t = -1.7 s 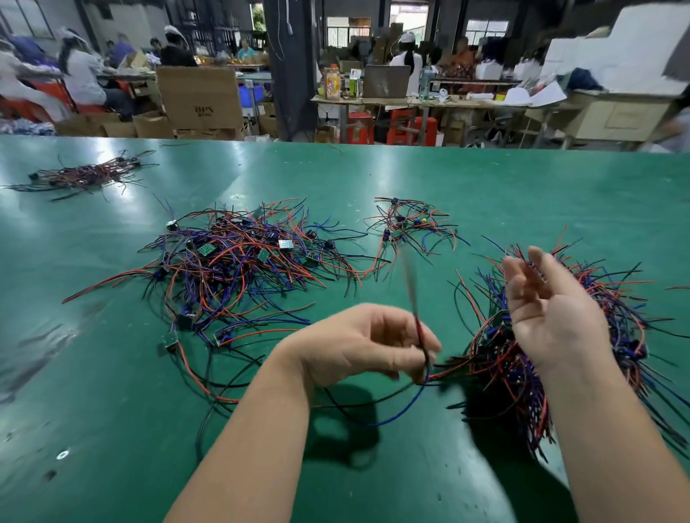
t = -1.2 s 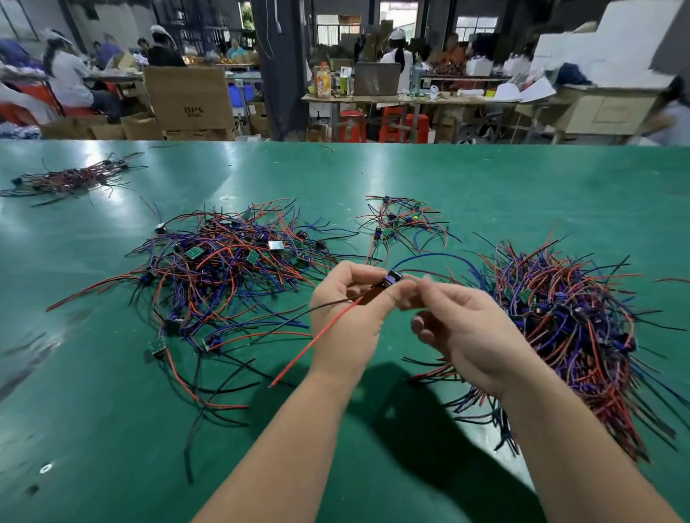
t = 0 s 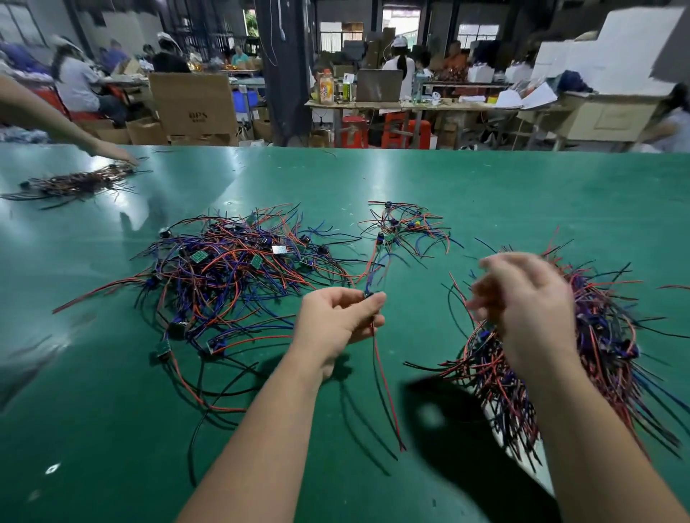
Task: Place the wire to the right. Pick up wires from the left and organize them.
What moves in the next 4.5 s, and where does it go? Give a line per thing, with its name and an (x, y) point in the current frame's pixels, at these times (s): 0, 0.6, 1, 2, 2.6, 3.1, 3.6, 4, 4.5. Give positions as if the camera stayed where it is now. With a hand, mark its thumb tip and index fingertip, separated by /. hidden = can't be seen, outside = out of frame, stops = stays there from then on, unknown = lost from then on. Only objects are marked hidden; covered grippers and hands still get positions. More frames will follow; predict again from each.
small circuit module with red, black and blue wires: (370, 307) (494, 285) hidden hidden hidden hidden hidden hidden hidden
small circuit module with red, black and blue wires: (215, 347) (215, 347) (229, 333) (424, 287) (394, 297) (397, 343) (413, 337) (412, 341) (375, 336)
left hand: (385, 297)/(373, 299) (315, 283)/(322, 270) (255, 310)/(260, 302) (309, 242)/(352, 230) (397, 272)/(415, 272) (407, 335)/(389, 276) (436, 350)/(412, 291) (427, 322)/(428, 327) (405, 325)/(392, 325)
right hand: (491, 261)/(484, 264) (495, 255)/(492, 260) (489, 283)/(486, 279) (408, 298)/(405, 287) (401, 314)/(398, 299) (385, 332)/(375, 310) (408, 309)/(404, 316) (431, 299)/(431, 298) (545, 255)/(534, 254)

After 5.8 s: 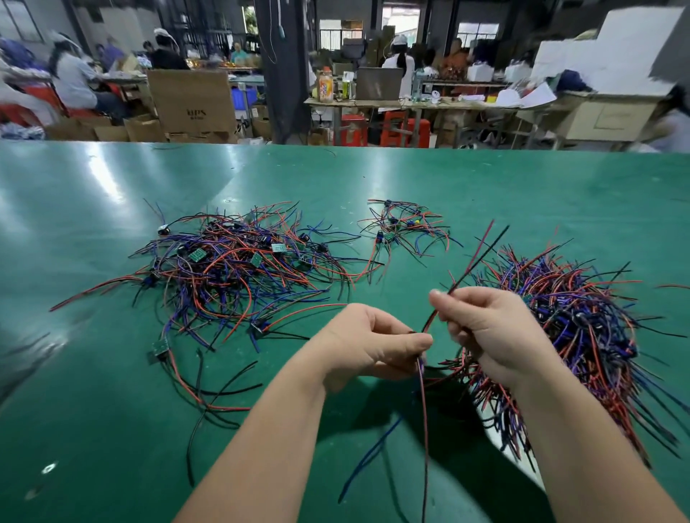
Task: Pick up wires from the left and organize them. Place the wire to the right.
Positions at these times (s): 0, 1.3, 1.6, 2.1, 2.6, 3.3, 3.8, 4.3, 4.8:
small circuit module with red, black and blue wires: (259, 327) (255, 325) (270, 267) (349, 290) (401, 321) (425, 363) (360, 304) (407, 289) (450, 316)
left hand: (433, 345)/(426, 355) (264, 310)/(265, 295) (282, 251)/(274, 244) (359, 257)/(353, 258) (405, 288)/(390, 291) (435, 364)/(442, 347) (384, 305)/(368, 295) (387, 271)/(412, 277) (369, 308)/(393, 291)
right hand: (431, 296)/(439, 306) (464, 292)/(465, 270) (470, 282)/(461, 263) (387, 334)/(386, 294) (416, 298)/(406, 292) (464, 276)/(462, 280) (476, 266)/(479, 253) (414, 288)/(402, 300) (442, 290)/(433, 294)

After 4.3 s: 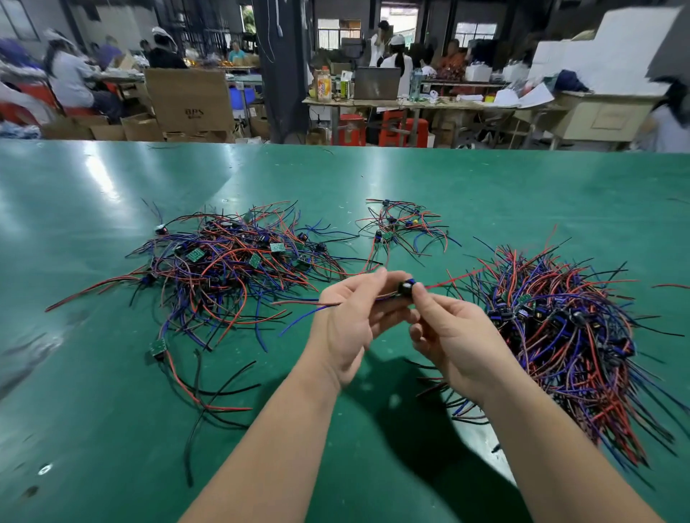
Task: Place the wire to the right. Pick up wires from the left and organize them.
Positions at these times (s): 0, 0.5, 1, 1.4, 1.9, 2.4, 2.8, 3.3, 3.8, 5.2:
small circuit module with red, black and blue wires: (405, 289) (450, 315) (418, 378) (388, 328) hidden hidden hidden hidden hidden hidden
small circuit module with red, black and blue wires: hidden hidden hidden hidden hidden (242, 305) (421, 252) (424, 306) (428, 369) (427, 361)
left hand: (386, 271)/(410, 277) (367, 308)/(391, 291) (430, 363)/(435, 372) (397, 309)/(400, 325) (275, 299)/(275, 268) (241, 285)/(247, 277) (366, 293)/(384, 281) (393, 334)/(387, 330) (430, 383)/(446, 360) (436, 354)/(439, 357)
right hand: (413, 288)/(400, 299) (440, 289)/(432, 294) (470, 275)/(458, 280) (432, 294)/(434, 272) (479, 309)/(503, 287) (440, 310)/(445, 285) (446, 266)/(410, 272) (428, 286)/(413, 289) (467, 271)/(478, 278) (444, 286)/(453, 304)

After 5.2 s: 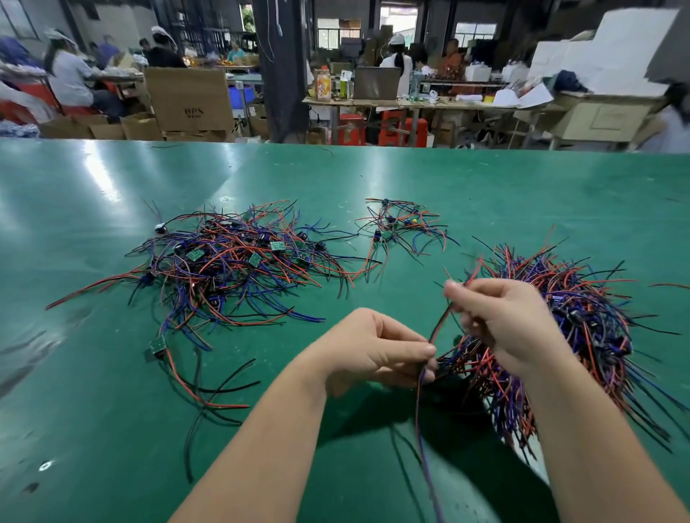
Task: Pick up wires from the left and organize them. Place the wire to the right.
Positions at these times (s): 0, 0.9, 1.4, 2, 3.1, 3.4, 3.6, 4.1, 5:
small circuit module with red, black and blue wires: hidden hidden (219, 314) (294, 253) (330, 295) (366, 312) (369, 320) (407, 310) (373, 324)
left hand: (433, 351)/(436, 354) (286, 277)/(290, 266) (234, 312)/(231, 307) (339, 304)/(326, 264) (319, 246)/(353, 242) (375, 265)/(405, 252) (399, 264)/(410, 241) (394, 285)/(402, 308) (382, 301)/(376, 313)
right hand: (442, 284)/(451, 302) (461, 315)/(488, 286) (442, 302)/(450, 276) (423, 276)/(405, 279) (422, 303)/(418, 293) (360, 323)/(360, 306) (365, 324)/(368, 313) (413, 288)/(406, 304) (471, 273)/(472, 262)

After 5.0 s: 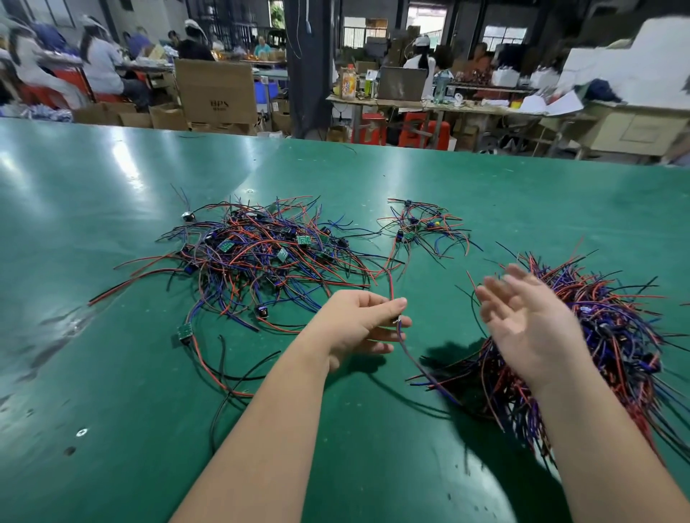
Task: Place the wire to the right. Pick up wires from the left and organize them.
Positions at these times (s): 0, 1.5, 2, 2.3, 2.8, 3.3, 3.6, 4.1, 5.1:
small circuit module with red, black and blue wires: (397, 321) (455, 356) (430, 335) (520, 302) hidden hidden hidden hidden hidden
small circuit module with red, black and blue wires: (261, 311) (261, 311) (261, 311) (261, 311) (264, 309) (365, 237) (430, 274) (457, 296) (446, 347)
left hand: (408, 299)/(401, 311) (468, 371)/(463, 381) (446, 335)/(444, 339) (373, 291)/(369, 285) (276, 306)/(283, 277) (354, 250)/(334, 222) (418, 283)/(394, 224) (445, 292)/(425, 249) (456, 344)/(448, 342)
right hand: (499, 278)/(500, 267) (471, 291)/(476, 291) (428, 310)/(433, 302) (508, 300)/(512, 284) (472, 305)/(472, 288) (457, 298)/(448, 286) (435, 292)/(429, 277) (458, 288)/(451, 284) (455, 299)/(448, 299)

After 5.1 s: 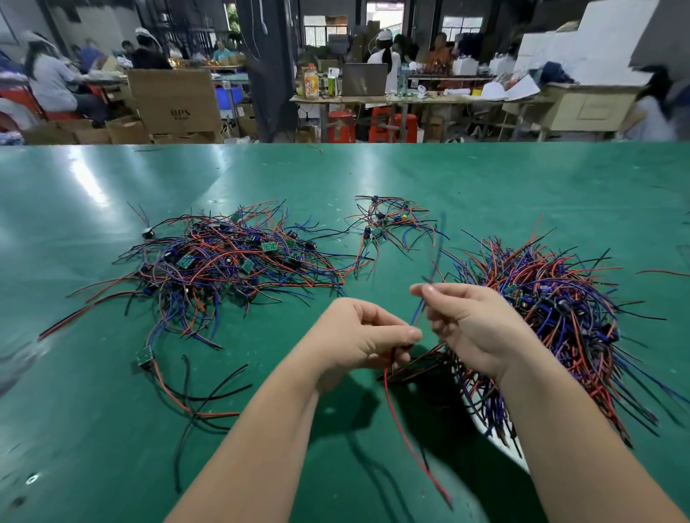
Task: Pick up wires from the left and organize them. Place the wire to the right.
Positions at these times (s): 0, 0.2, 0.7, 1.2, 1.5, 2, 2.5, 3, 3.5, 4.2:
small circuit module with red, black and blue wires: (403, 345) (426, 372) (354, 257) (361, 258) (432, 282) (423, 365) (402, 324) (462, 298) hidden hidden
small circuit module with red, black and blue wires: hidden hidden hidden hidden hidden hidden hidden hidden (251, 292) (339, 242)
left hand: (420, 338)/(412, 338) (433, 375)/(443, 368) (354, 264)/(344, 259) (380, 270)/(349, 264) (395, 295)/(406, 284) (428, 360)/(426, 368) (410, 306)/(409, 321) (318, 286)/(317, 263) (261, 286)/(250, 279) (327, 254)/(328, 221)
right hand: (418, 293)/(411, 294) (468, 271)/(460, 267) (410, 304)/(402, 290) (414, 269)/(393, 286) (438, 262)/(423, 270) (429, 282)/(434, 283) (407, 311)/(402, 295) (459, 281)/(461, 270) (446, 289)/(439, 269) (408, 295)/(394, 283)

